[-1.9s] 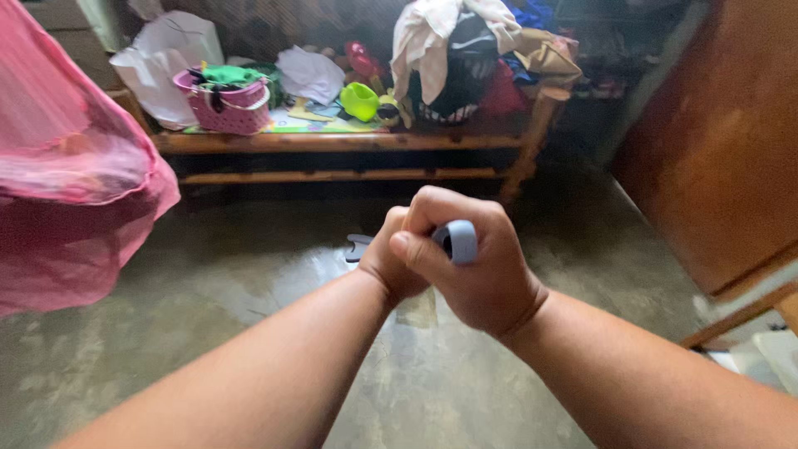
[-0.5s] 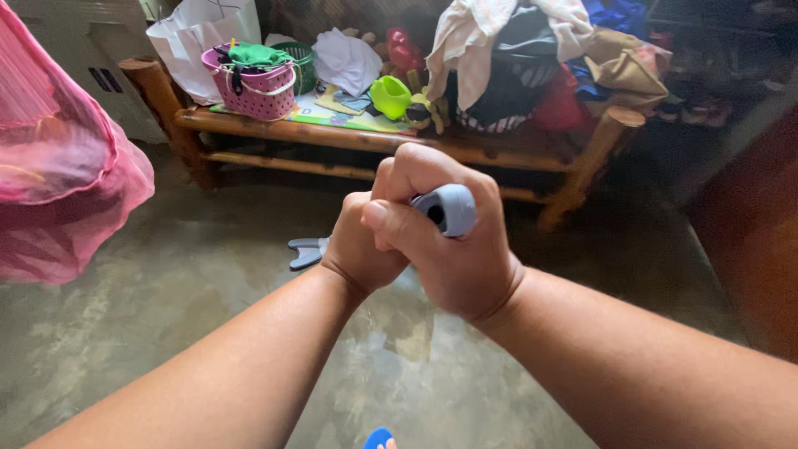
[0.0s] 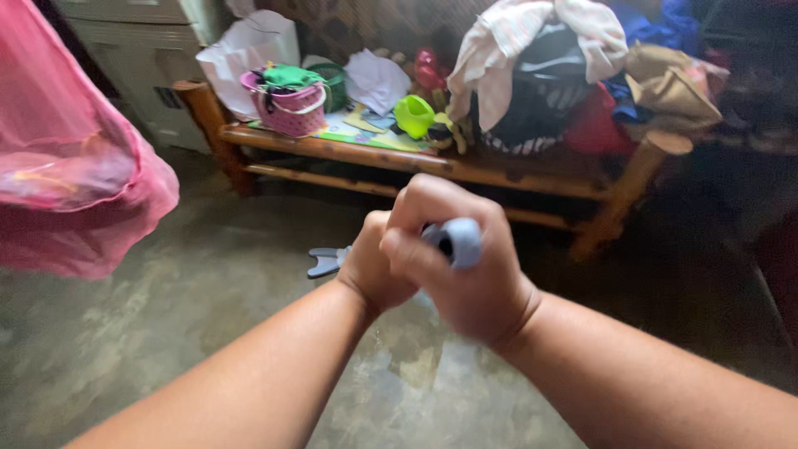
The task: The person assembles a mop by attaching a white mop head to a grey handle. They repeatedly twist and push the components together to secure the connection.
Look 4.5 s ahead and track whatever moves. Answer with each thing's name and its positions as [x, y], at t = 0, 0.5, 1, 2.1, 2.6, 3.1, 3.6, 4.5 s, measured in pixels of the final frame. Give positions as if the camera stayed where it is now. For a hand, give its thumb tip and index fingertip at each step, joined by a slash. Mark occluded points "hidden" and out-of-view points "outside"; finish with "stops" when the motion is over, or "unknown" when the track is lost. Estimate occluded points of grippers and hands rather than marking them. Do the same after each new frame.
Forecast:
grey-handled mop with X-shaped head: [456, 242] [525, 290] [513, 265] [542, 288] [437, 252] [466, 310] [501, 383] [354, 165]
left hand: [445, 252]/[442, 236] [496, 281]/[484, 270] [478, 260]/[470, 243] [505, 278]/[495, 266] [427, 254]/[422, 246] [459, 301]/[458, 274] [467, 350]/[457, 331] [343, 189]/[347, 181]
right hand: [389, 243]/[409, 253] [486, 304]/[513, 305] [479, 274]/[509, 276] [500, 288]/[500, 285] [422, 266]/[412, 259] [456, 340]/[448, 339] [475, 393]/[472, 402] [329, 173]/[325, 173]

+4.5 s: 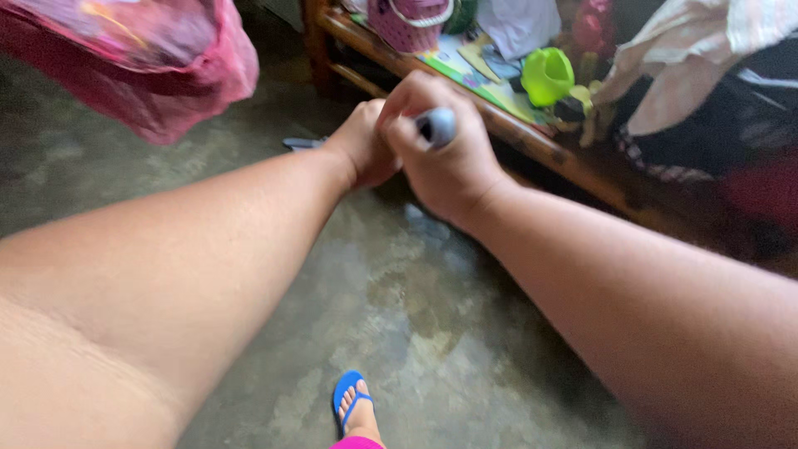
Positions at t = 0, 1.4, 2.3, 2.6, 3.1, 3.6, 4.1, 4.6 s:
grey-handled mop with X-shaped head: [435, 127] [474, 249] [253, 305] [375, 438] [338, 411] outside outside outside
left hand: [410, 149]/[418, 140] [409, 230]/[408, 223] [279, 293]/[263, 273] [359, 390]/[356, 378] [362, 369]/[352, 367] [86, 340]/[135, 331] outside outside
right hand: [395, 130]/[390, 128] [410, 245]/[408, 255] outside outside outside [78, 391]/[123, 392] outside outside

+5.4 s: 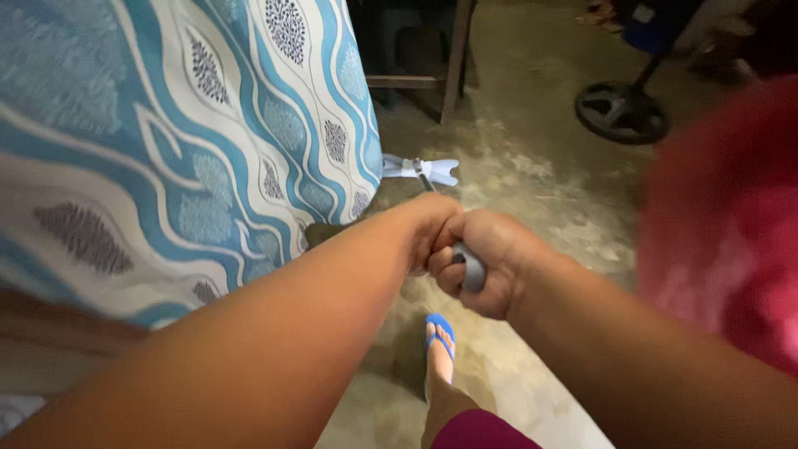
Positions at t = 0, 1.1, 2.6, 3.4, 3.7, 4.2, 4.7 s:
grey-handled mop with X-shaped head: [469, 267] [462, 284] [498, 198] [453, 165] [459, 222] [504, 181] [436, 132]
left hand: [469, 225]/[470, 236] [466, 229]/[469, 243] [490, 168]/[496, 179] [444, 130]/[440, 158] [454, 187]/[448, 194] [503, 151]/[502, 162] [481, 166]/[485, 173]
right hand: [443, 245]/[440, 241] [430, 254]/[430, 254] [476, 174]/[478, 171] [396, 129]/[401, 143] [413, 187]/[427, 183] [479, 155]/[485, 154] [448, 175]/[456, 162]

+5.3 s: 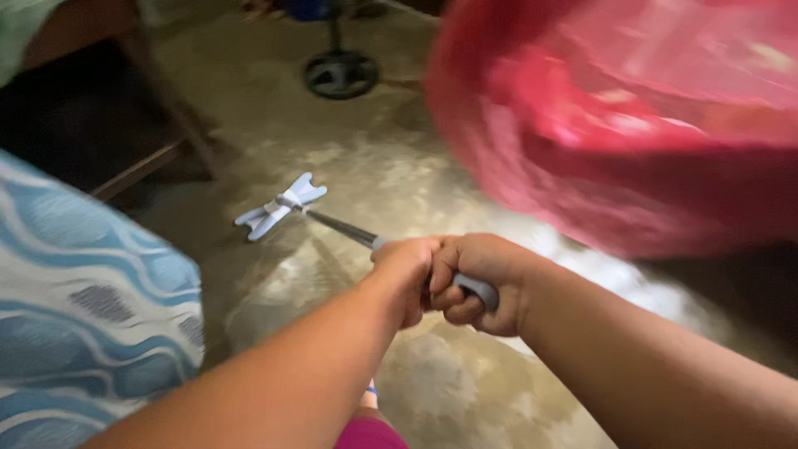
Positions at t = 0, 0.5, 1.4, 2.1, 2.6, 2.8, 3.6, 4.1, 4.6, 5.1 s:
grey-handled mop with X-shaped head: [374, 241] [502, 289] [435, 164] [572, 203] [678, 276] [638, 270] [474, 218] [612, 244] [529, 206] [548, 114]
left hand: [443, 253]/[465, 246] [574, 302]/[585, 309] [425, 175]/[426, 178] [581, 220]/[577, 227] [657, 249]/[658, 223] [624, 246]/[608, 220] [458, 214]/[461, 205] [612, 220]/[592, 223] [560, 190]/[532, 185] [506, 182]/[496, 162]
right hand: [443, 286]/[420, 261] [602, 352]/[569, 297] [457, 148]/[447, 169] [691, 133]/[628, 191] outside [772, 245]/[752, 241] [443, 232]/[442, 241] [738, 187]/[702, 159] [634, 123]/[593, 144] [504, 120]/[488, 136]

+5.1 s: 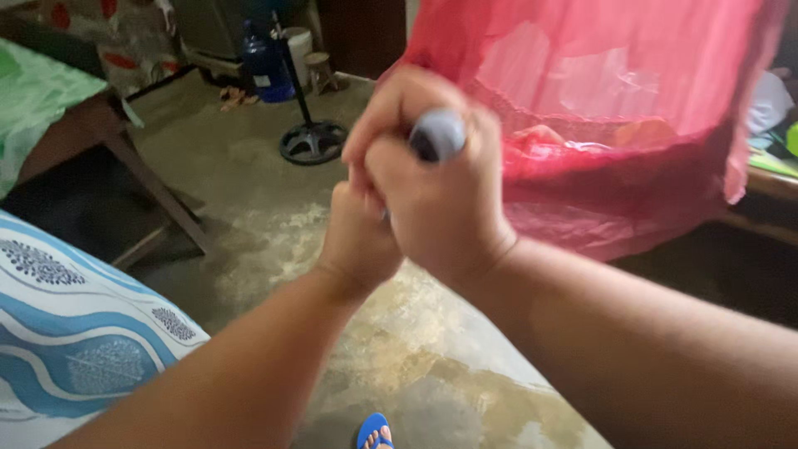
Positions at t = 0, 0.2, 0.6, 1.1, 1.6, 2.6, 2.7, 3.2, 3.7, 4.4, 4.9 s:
grey-handled mop with X-shaped head: [434, 137] [455, 216] [607, 187] [603, 179] [363, 204] [748, 441] outside [443, 311] [388, 248] [660, 323] [630, 279]
left hand: [432, 196]/[423, 182] [443, 239]/[439, 228] [510, 270]/[519, 262] [530, 255]/[519, 240] [395, 234]/[386, 213] [673, 419]/[655, 374] [645, 410]/[622, 360] [443, 320]/[438, 298] [396, 245]/[395, 221] [623, 316]/[625, 321] [554, 300]/[560, 290]
right hand: [382, 143]/[365, 154] [412, 233]/[396, 241] [555, 240]/[535, 244] [553, 202]/[533, 203] [307, 211]/[284, 211] outside outside [384, 304]/[355, 313] [341, 238]/[331, 236] [749, 313]/[733, 300] [618, 289]/[599, 288]

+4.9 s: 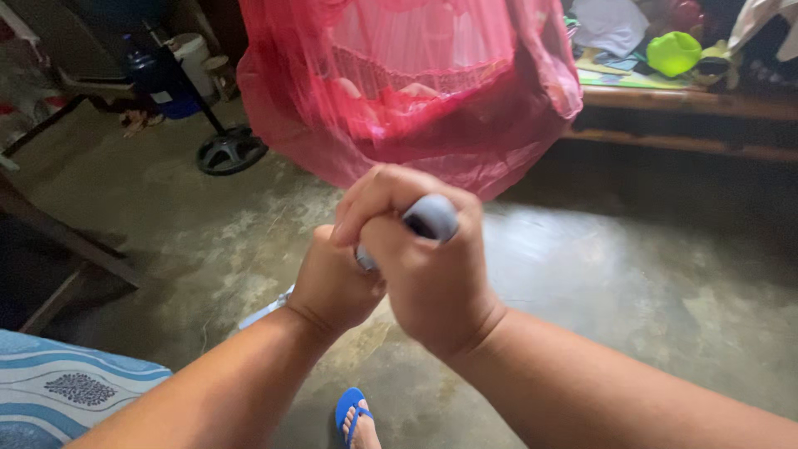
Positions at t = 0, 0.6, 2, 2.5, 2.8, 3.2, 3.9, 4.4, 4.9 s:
grey-handled mop with X-shaped head: [424, 221] [227, 291] [268, 286] [308, 244] [343, 227] [303, 248] [214, 275] [345, 312] outside
left hand: [397, 254]/[400, 244] [261, 284]/[265, 271] [294, 272]/[286, 252] [315, 239]/[317, 215] [372, 242]/[368, 236] [347, 263]/[348, 240] [267, 291]/[279, 260] [375, 314]/[379, 306] outside
right hand: [375, 235]/[352, 239] [179, 301]/[167, 301] [215, 295]/[201, 296] [263, 252]/[259, 252] [334, 200]/[308, 195] [283, 228]/[265, 235] [178, 255]/[161, 246] [323, 307]/[310, 286] outside

